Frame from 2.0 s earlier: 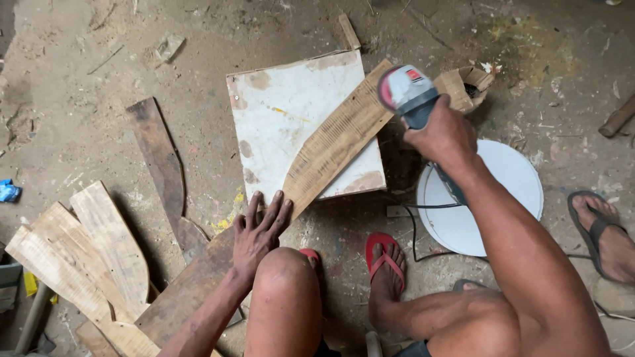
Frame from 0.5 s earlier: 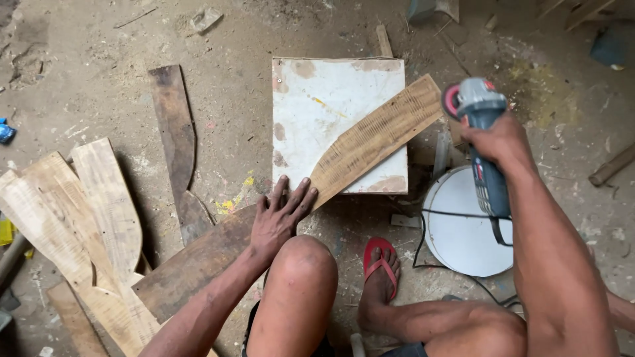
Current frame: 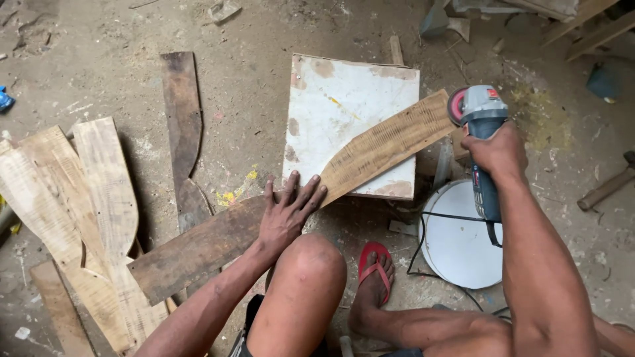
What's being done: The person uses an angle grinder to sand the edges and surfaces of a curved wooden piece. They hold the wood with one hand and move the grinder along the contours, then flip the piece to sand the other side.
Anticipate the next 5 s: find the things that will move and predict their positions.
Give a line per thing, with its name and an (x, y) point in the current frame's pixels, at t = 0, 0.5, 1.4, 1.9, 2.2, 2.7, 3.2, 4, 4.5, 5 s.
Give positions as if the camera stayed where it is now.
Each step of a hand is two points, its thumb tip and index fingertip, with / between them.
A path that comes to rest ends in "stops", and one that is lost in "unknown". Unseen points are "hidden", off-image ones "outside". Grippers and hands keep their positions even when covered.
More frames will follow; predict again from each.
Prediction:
blue and silver angle grinder: (484, 139) (411, 147) (443, 140) (380, 181) (383, 179) (458, 139) (374, 188) (341, 198) (380, 179) (406, 170)
long curved wooden plank: (310, 193) (309, 195) (310, 195) (305, 200) (307, 198) (306, 196) (306, 197) (361, 149) (369, 131) (367, 133)
left hand: (323, 233)/(325, 188) (304, 209)/(325, 187) (305, 213)/(325, 187) (232, 256)/(242, 209) (234, 253)/(249, 211) (233, 256)/(246, 212) (206, 281)/(197, 230) (271, 231)/(255, 182) (278, 227)/(258, 178) (278, 225)/(258, 176)
right hand: (462, 139)/(484, 140) (386, 161)/(419, 143) (412, 144)/(446, 141) (362, 194)/(389, 170) (366, 193)/(393, 171) (435, 145)/(466, 133) (358, 200)/(387, 177) (326, 218)/(352, 188) (360, 193)/(392, 171) (388, 179)/(419, 160)

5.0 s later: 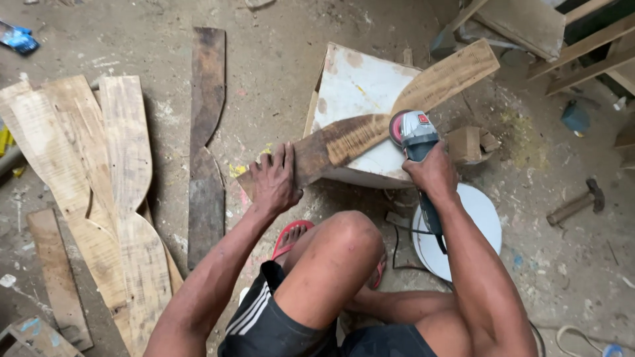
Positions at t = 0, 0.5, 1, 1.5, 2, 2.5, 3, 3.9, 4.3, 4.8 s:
blue and silver angle grinder: (422, 156) (403, 153) (347, 161) (349, 160) (352, 154) (339, 154) (395, 143) (354, 158) (408, 144) (378, 144)
left hand: (298, 194)/(288, 145) (300, 196)/(290, 146) (283, 205)/(273, 155) stops
right hand: (406, 161)/(433, 149) (383, 166)/(408, 154) (335, 174)/(359, 156) (333, 173)/(360, 152) (335, 168)/(363, 144) (322, 165)/(349, 149) (379, 141)/(410, 134) (337, 176)/(363, 156) (393, 145)/(425, 136) (364, 156)/(391, 139)

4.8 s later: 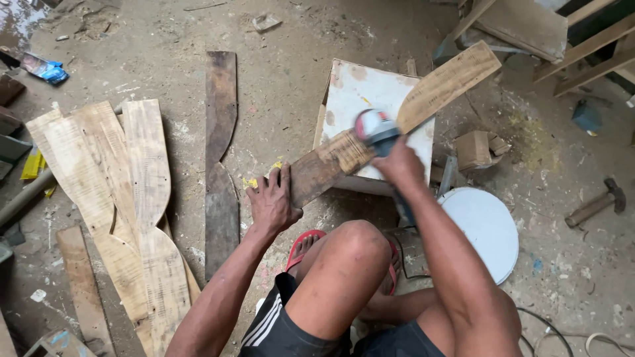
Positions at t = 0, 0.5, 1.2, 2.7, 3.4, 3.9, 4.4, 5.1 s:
blue and silver angle grinder: (386, 149) (374, 175) (396, 175) (341, 166) (381, 172) (376, 179) (415, 156) (487, 164)
long curved wooden plank: (399, 125) (402, 122) (402, 122) (399, 120) (399, 121) (400, 120) (401, 117) (377, 142)
left hand: (297, 213)/(285, 165) (300, 210)/(288, 162) (300, 209)/(288, 160) (305, 212)/(281, 168) (303, 210)/(282, 167) (305, 210)/(282, 167) (305, 211)/(283, 166) (287, 239)/(253, 188)
right hand: (372, 161)/(399, 143) (363, 188)/(386, 168) (382, 190)/(410, 168) (332, 181)/(350, 160) (371, 186)/(395, 166) (366, 198)/(387, 174) (405, 168)/(430, 152) (472, 168)/(478, 161)

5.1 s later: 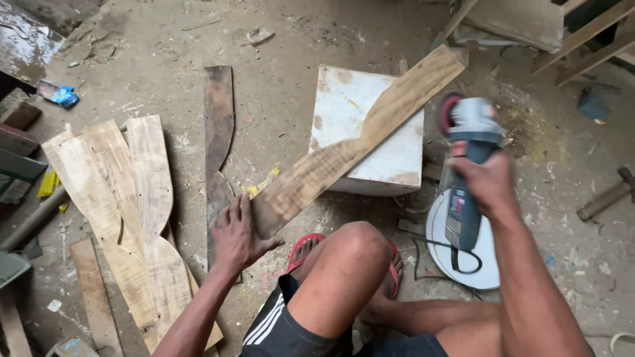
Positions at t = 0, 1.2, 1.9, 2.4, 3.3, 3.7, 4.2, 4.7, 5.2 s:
blue and silver angle grinder: (469, 159) (578, 242) (529, 191) (426, 165) (393, 155) (422, 137) (406, 146) (409, 131) (432, 120)
long curved wooden plank: (363, 144) (257, 40) (318, 152) (297, 206) (287, 222) stops
left hand: (279, 243)/(244, 194) (292, 51)/(277, 49) (361, 163)/(358, 139) (328, 195)/(337, 175) (317, 201)/(330, 179) (319, 205)/(329, 181) stops
right hand: (454, 163)/(461, 156) (551, 248)/(553, 237) (498, 195)/(515, 188) (412, 179)/(431, 162) (380, 164)/(402, 149) (409, 144)/(432, 133) (392, 163)/(410, 148) (392, 140)/(417, 129) (418, 128)/(441, 118)

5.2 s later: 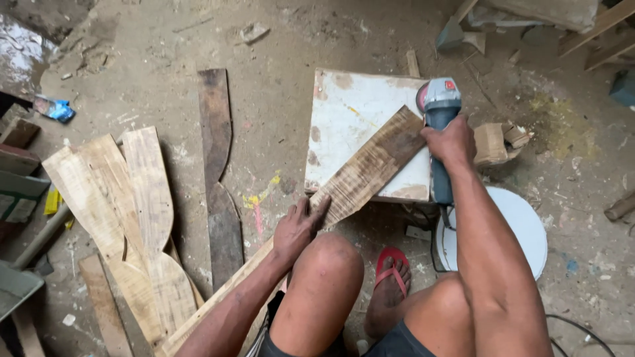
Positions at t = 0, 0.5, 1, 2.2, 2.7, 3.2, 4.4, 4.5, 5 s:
blue and silver angle grinder: (440, 127) (432, 128) (416, 140) (426, 136) (395, 171) (439, 142) (422, 158) (436, 148) (415, 160)
right hand: (425, 137)/(452, 123) (417, 136)/(437, 126) (400, 149)/(423, 138) (405, 146)/(430, 134) (378, 186)/(399, 162) (424, 148)/(445, 137) (401, 170)/(426, 156) (417, 154)/(443, 141) (396, 176)/(419, 161)

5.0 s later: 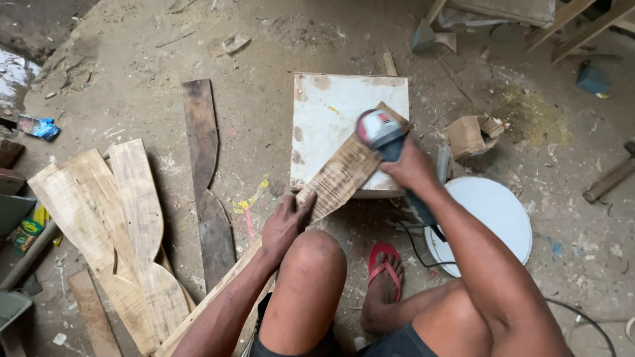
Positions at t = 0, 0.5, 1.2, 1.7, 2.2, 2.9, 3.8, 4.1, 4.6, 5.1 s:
blue and silver angle grinder: (393, 152) (411, 156) (384, 166) (423, 155) (438, 150) (448, 144) (416, 147) (385, 169) (429, 150) (447, 145)
right hand: (376, 167)/(397, 152) (396, 170)/(415, 155) (373, 181)/(391, 161) (405, 166)/(428, 150) (417, 157)/(444, 146) (428, 152)/(455, 142) (399, 163)/(422, 149) (374, 189)/(394, 169) (408, 160)/(431, 146) (430, 151)/(453, 143)

